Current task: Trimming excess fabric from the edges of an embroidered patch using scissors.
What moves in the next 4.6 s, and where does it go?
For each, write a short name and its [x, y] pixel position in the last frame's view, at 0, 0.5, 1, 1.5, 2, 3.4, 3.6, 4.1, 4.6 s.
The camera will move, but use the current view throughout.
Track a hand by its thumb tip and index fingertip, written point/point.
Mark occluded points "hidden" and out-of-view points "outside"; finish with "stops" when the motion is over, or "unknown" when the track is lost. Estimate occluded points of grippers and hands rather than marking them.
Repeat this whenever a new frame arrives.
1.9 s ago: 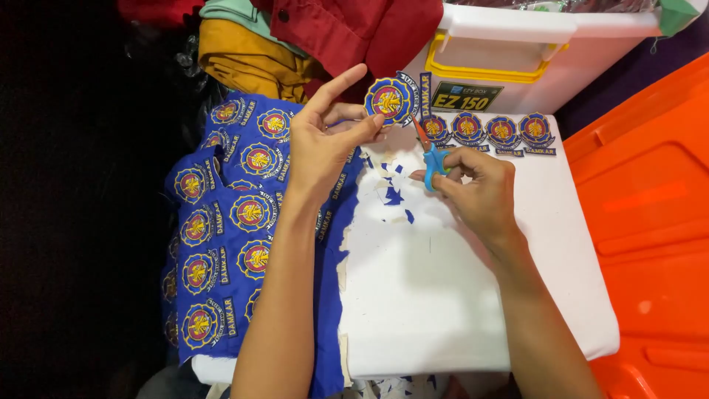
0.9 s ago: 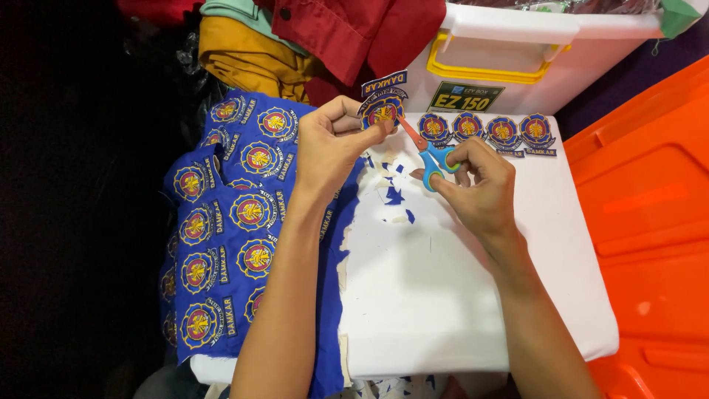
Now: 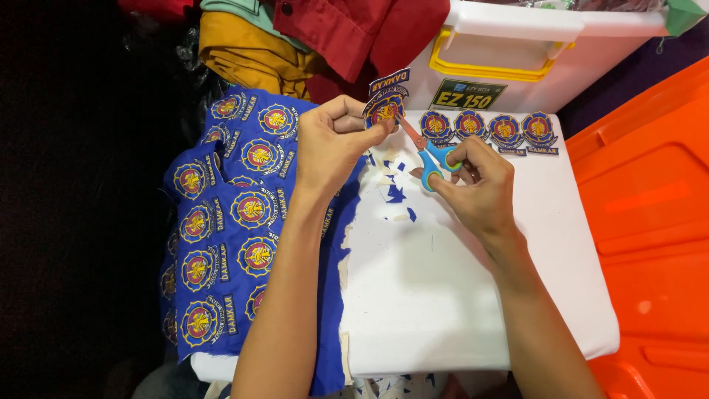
embroidered DAMKAR patch: [387, 104] [386, 104] [390, 107] [387, 105] [419, 152] [387, 122] [387, 122] [390, 114] [388, 105]
blue-handled scissors: [425, 149] [426, 149] [425, 150] [453, 138] [469, 131] [454, 143] [440, 150] [433, 149] [427, 152]
left hand: [388, 130]/[379, 118] [388, 128]/[379, 118] [396, 127]/[387, 111] [405, 121]/[395, 104] [435, 161]/[428, 151] [408, 132]/[395, 116] [406, 131]/[395, 115] [410, 132]/[400, 110] [388, 115]/[380, 96]
right hand: [435, 172]/[451, 168] [434, 174]/[451, 170] [433, 178]/[448, 173] [430, 161]/[458, 167] [442, 153]/[477, 162] [453, 170]/[471, 164] [441, 177]/[466, 172] [436, 172]/[465, 169] [428, 178]/[457, 173]

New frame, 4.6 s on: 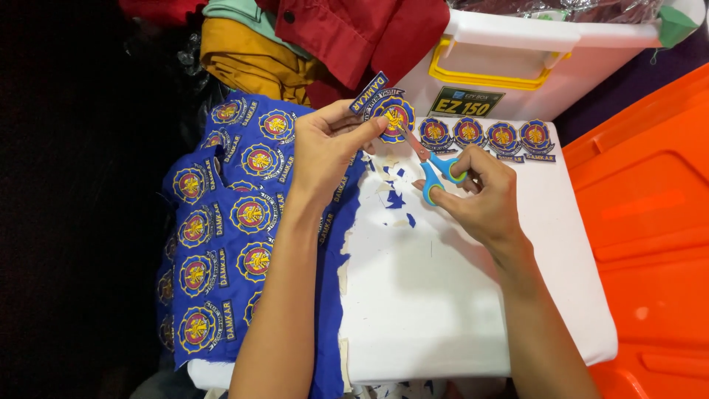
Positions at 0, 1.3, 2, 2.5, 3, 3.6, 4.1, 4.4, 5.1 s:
embroidered DAMKAR patch: [388, 112] [388, 115] [390, 111] [385, 109] [418, 152] [416, 165] [418, 164] [424, 163] [424, 161]
blue-handled scissors: [427, 158] [424, 163] [420, 164] [426, 156] [461, 144] [451, 147] [453, 147] stops
left hand: [389, 122]/[380, 103] [387, 123]/[377, 101] [388, 124]/[381, 104] [383, 121]/[381, 105] [391, 140]/[421, 141] [413, 130]/[413, 120] [412, 160]/[413, 129] [421, 159]/[420, 132] [416, 135]/[417, 139]
right hand: [427, 185]/[455, 180] [424, 185]/[451, 181] [421, 187]/[449, 182] [430, 184]/[452, 180] [438, 169]/[462, 168] [427, 173]/[464, 171] [429, 173]/[463, 170] [435, 171]/[468, 167] [438, 167]/[469, 167]

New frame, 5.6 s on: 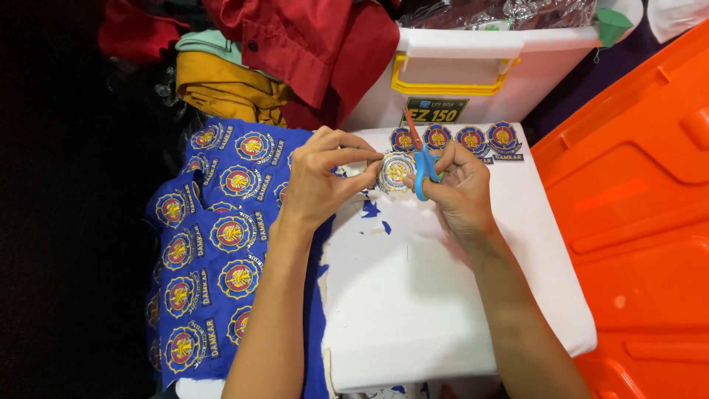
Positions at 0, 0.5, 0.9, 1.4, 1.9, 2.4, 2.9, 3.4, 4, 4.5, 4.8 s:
embroidered DAMKAR patch: [392, 172] [392, 173] [391, 170] [376, 144] [373, 133] [377, 137] [377, 134] [401, 165] [409, 159] [377, 147] [379, 142]
blue-handled scissors: [420, 152] [419, 151] [421, 148] [423, 152] [394, 179] [393, 177] [392, 177] [437, 142] [452, 133] [405, 165] [388, 182]
left hand: [381, 159]/[381, 158] [380, 162]/[374, 163] [383, 172]/[379, 166] [362, 151]/[363, 147] [353, 140]/[356, 139] [359, 143]/[362, 144] [359, 141]/[359, 141] [385, 172]/[385, 170] [387, 182]/[374, 159] [370, 149]/[365, 133] [368, 147]/[363, 128]
right hand: [407, 179]/[439, 174] [407, 180]/[440, 175] [402, 176]/[437, 171] [411, 175]/[421, 187] [399, 196]/[401, 222] [399, 191]/[400, 221] [396, 195]/[403, 219] [416, 166]/[443, 176] [429, 155]/[456, 170] [392, 190]/[411, 203] [384, 208]/[396, 224]

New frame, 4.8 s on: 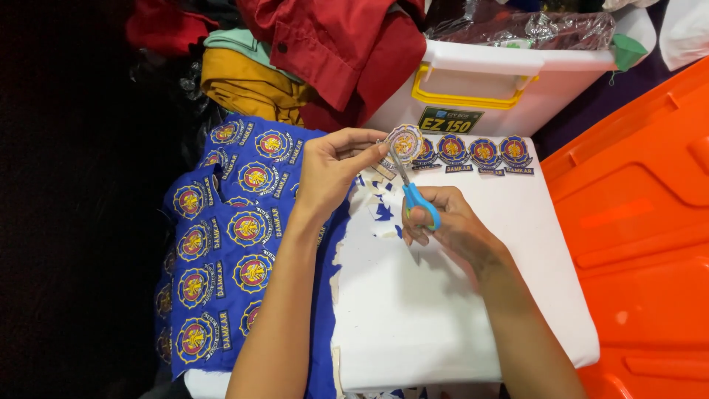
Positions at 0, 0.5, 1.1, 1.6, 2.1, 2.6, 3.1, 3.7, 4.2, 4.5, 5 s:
embroidered DAMKAR patch: [401, 147] [401, 149] [401, 146] [400, 145] [402, 147] [402, 144] [403, 142] [405, 141] [407, 143] [405, 142] [424, 167]
blue-handled scissors: [408, 186] [411, 184] [411, 182] [407, 184] [409, 182] [408, 181] [410, 180] [410, 179] [410, 177] [423, 174] [451, 152]
left hand: [390, 151]/[386, 133] [388, 151]/[385, 133] [386, 151]/[382, 133] [386, 149]/[380, 132] [387, 151]/[382, 130] [388, 149]/[383, 129] [388, 148]/[383, 129] [389, 150]/[385, 131] [393, 152]/[389, 131] [390, 153]/[387, 134] [405, 175]/[404, 148]
right hand: [404, 211]/[412, 228] [417, 201]/[407, 226] [422, 201]/[407, 223] [415, 201]/[405, 225] [421, 199]/[406, 226] [426, 198]/[405, 226] [428, 200]/[405, 226] [431, 199]/[407, 227] [426, 200]/[404, 223] [424, 202]/[413, 213] [426, 169]/[461, 181]

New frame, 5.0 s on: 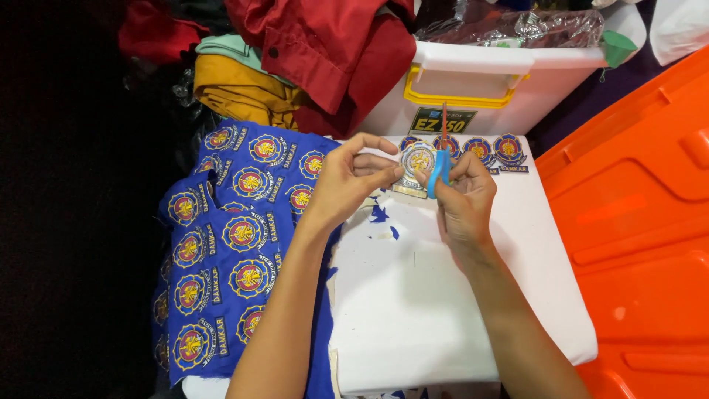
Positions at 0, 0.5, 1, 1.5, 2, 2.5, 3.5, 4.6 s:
embroidered DAMKAR patch: [417, 168] [429, 168] [422, 168] [414, 168] [389, 150] [389, 148] [387, 145] [385, 167]
blue-handled scissors: [443, 153] [447, 151] [430, 156] [429, 154] [402, 183] [400, 179] [396, 177] [405, 187]
left hand: [397, 176]/[396, 149] [416, 170]/[416, 158] [408, 165]/[410, 163] [403, 166]/[400, 163] [374, 151]/[372, 152] [372, 151]/[374, 153] [369, 149]/[371, 149] [374, 155]/[374, 150]
right hand: [419, 170]/[454, 181] [425, 170]/[458, 183] [421, 185]/[448, 187] [419, 180]/[441, 184] [403, 200]/[411, 226] [405, 189]/[405, 224] [401, 188]/[400, 220] [410, 218]/[431, 211]

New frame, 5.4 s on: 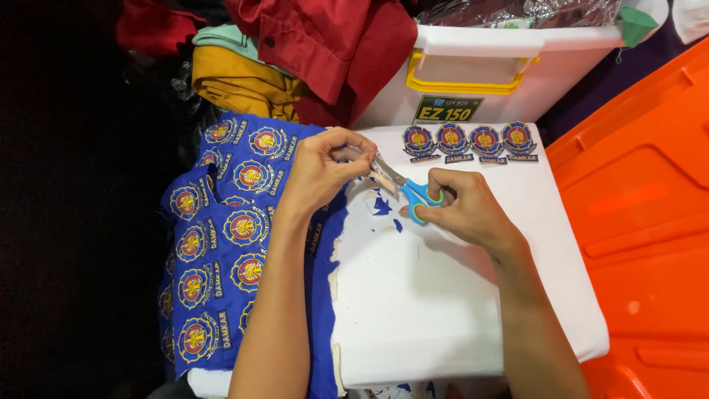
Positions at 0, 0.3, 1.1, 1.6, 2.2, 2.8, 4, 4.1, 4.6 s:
embroidered DAMKAR patch: [383, 175] [385, 178] [385, 196] [381, 204] [408, 190] [411, 186] [412, 176] stops
blue-handled scissors: [405, 185] [405, 189] [415, 172] [418, 168] [432, 154] [438, 149] [441, 148] [439, 149] [447, 145]
left hand: [373, 161]/[371, 151] [377, 167]/[374, 159] [370, 177]/[367, 167] [365, 183]/[370, 171] [374, 189]/[377, 175] [384, 174]/[397, 169] [400, 170]/[404, 148] [399, 171]/[403, 150] [402, 181]/[404, 155]
right hand: [410, 215]/[437, 205] [412, 219]/[438, 209] [426, 204]/[437, 206] [426, 198]/[437, 202] [419, 181]/[445, 185] [424, 177]/[450, 182] [423, 175]/[457, 179] [422, 175]/[454, 180] [427, 170]/[458, 180]

